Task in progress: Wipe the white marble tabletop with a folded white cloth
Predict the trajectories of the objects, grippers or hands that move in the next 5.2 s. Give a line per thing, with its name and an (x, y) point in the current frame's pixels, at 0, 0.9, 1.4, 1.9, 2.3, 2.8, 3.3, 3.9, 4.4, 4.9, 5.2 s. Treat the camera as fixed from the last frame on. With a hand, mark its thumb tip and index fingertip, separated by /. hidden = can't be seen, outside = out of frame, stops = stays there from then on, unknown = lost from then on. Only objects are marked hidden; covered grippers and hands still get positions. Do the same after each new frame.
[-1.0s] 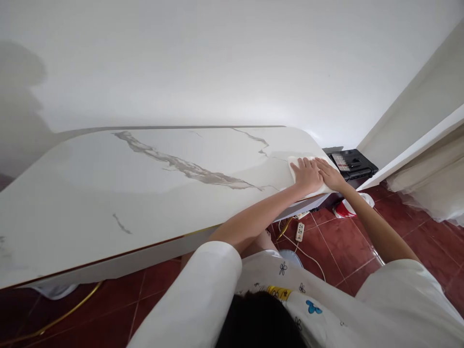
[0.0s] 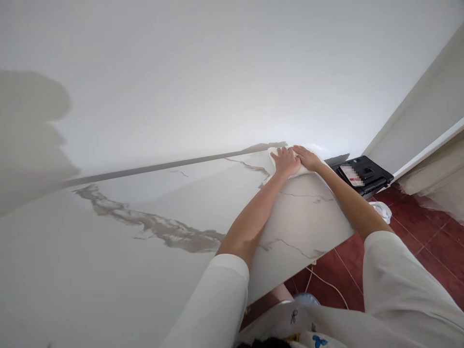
folded white cloth: (289, 161) (271, 156) (278, 166) (293, 187) (311, 209) (316, 224) (285, 217) (268, 173) (259, 159) (246, 160) (243, 161)
left hand: (295, 156)/(291, 153) (275, 151)/(273, 149) (284, 164)/(280, 159) (301, 184)/(292, 174) (319, 206)/(306, 191) (326, 220)/(313, 201) (293, 215)/(284, 198) (270, 171)/(269, 163) (262, 156)/(262, 152) (246, 157)/(248, 154) (244, 158)/(246, 155)
right hand: (297, 155)/(289, 149) (279, 150)/(272, 145) (285, 161)/(278, 154) (300, 179)/(290, 170) (317, 200)/(304, 188) (324, 212)/(310, 198) (293, 207)/(283, 192) (275, 166)/(269, 158) (267, 153)/(261, 148) (252, 154)/(249, 149) (250, 154)/(246, 148)

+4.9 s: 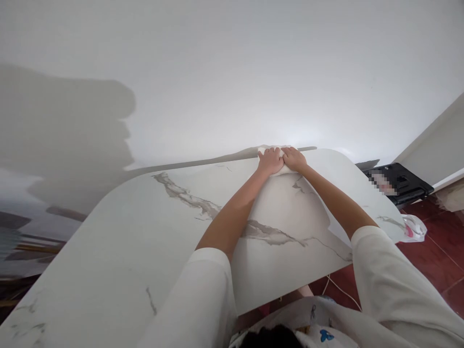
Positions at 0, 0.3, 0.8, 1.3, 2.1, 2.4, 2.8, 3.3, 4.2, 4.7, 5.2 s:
folded white cloth: (278, 159) (276, 160) (281, 176) (289, 206) (282, 248) (269, 241) (265, 200) (258, 173) (244, 164) (242, 183) (244, 216)
left hand: (280, 157)/(281, 154) (278, 157)/(278, 155) (283, 173)/(281, 166) (290, 203)/(287, 189) (280, 252)/(278, 226) (268, 241)/(266, 219) (263, 201)/(265, 190) (256, 173)/(258, 165) (242, 162)/(242, 156) (238, 183)/(240, 171) (241, 218)/(241, 201)
right hand: (285, 154)/(280, 150) (282, 154)/(278, 148) (287, 169)/(282, 160) (296, 197)/(289, 183) (291, 244)/(283, 219) (277, 233)/(270, 211) (270, 196)/(264, 183) (263, 169)/(259, 160) (248, 160)/(246, 154) (247, 178)/(245, 167) (250, 212)/(247, 195)

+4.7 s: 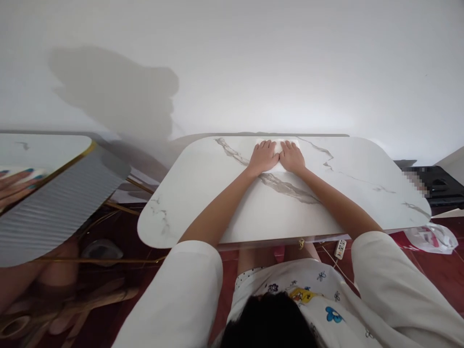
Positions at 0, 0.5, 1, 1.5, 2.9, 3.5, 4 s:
folded white cloth: (278, 156) (278, 180) (280, 212) (268, 214) (261, 143) (253, 142) (250, 152)
left hand: (275, 154)/(277, 146) (276, 180)/(277, 168) (277, 213)/(275, 194) (265, 212)/(264, 193) (258, 141)/(261, 135) (251, 140)/(254, 134) (245, 151)/(249, 143)
right hand: (283, 151)/(281, 143) (284, 177)/(282, 165) (286, 210)/(283, 191) (272, 210)/(272, 191) (264, 140)/(263, 133) (257, 139)/(256, 133) (252, 149)/(252, 140)

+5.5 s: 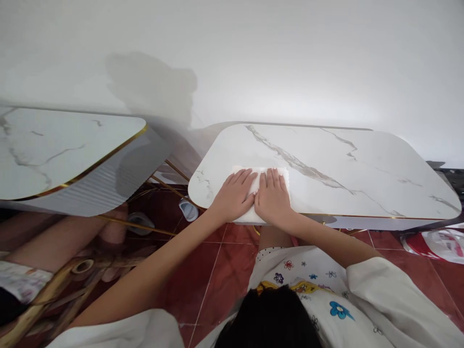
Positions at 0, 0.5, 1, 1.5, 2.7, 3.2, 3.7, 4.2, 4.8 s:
folded white cloth: (259, 193) (260, 165) (262, 145) (262, 135) (246, 145) (235, 171) (221, 187) (218, 166) (228, 140)
left hand: (253, 192)/(257, 176) (256, 164)/(260, 152) (258, 142)/(261, 134) (259, 132)/(263, 125) (244, 141)/(247, 133) (232, 170)/(236, 156) (218, 184)/(223, 169) (214, 164)/(219, 152) (224, 137)/(228, 131)
right hand: (257, 192)/(262, 174) (260, 163)/(264, 151) (263, 140)/(264, 131) (264, 130)/(264, 123) (248, 140)/(251, 132) (236, 170)/(241, 156) (220, 185)/(227, 167) (217, 164)/(222, 151) (229, 136)/(230, 129)

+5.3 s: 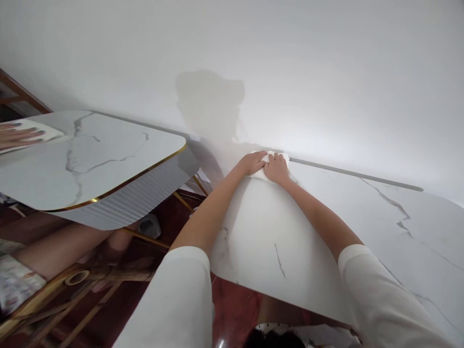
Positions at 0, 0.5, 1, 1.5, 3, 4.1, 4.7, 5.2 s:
folded white cloth: (266, 165) (271, 166) (267, 181) (255, 206) (269, 201) (286, 166) (288, 174) (279, 197)
left hand: (264, 162)/(268, 155) (269, 163)/(273, 155) (265, 178)/(271, 169) (251, 204)/(259, 188) (267, 198)/(272, 185) (284, 163)/(288, 158) (286, 172)/(291, 165) (277, 195)/(282, 183)
right hand: (267, 163)/(269, 156) (273, 164)/(275, 157) (269, 180)/(274, 169) (255, 207)/(263, 190) (273, 200)/(275, 188) (290, 163)/(289, 159) (292, 174)/(293, 166) (282, 198)/(286, 185)

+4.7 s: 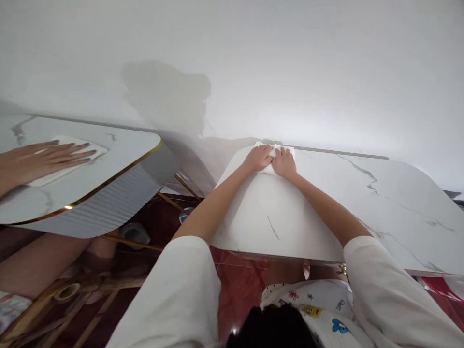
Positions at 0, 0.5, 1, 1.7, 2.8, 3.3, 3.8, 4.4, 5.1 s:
folded white cloth: (272, 159) (266, 179) (256, 215) (273, 223) (275, 157) (278, 155) (285, 158) (277, 186) (279, 226)
left hand: (269, 157)/(274, 150) (263, 177)/(267, 167) (252, 212)/(258, 194) (271, 219)/(272, 200) (273, 154)/(276, 148) (276, 152)/(278, 146) (284, 155)/(286, 148) (278, 183)/(279, 172) (277, 223)/(278, 204)
right hand: (275, 157)/(276, 151) (268, 179)/(270, 167) (257, 216)/(263, 196) (276, 223)/(276, 203) (278, 154)/(277, 147) (281, 152)/(280, 145) (289, 155)/(287, 148) (283, 185)/(282, 172) (283, 228)/(282, 206)

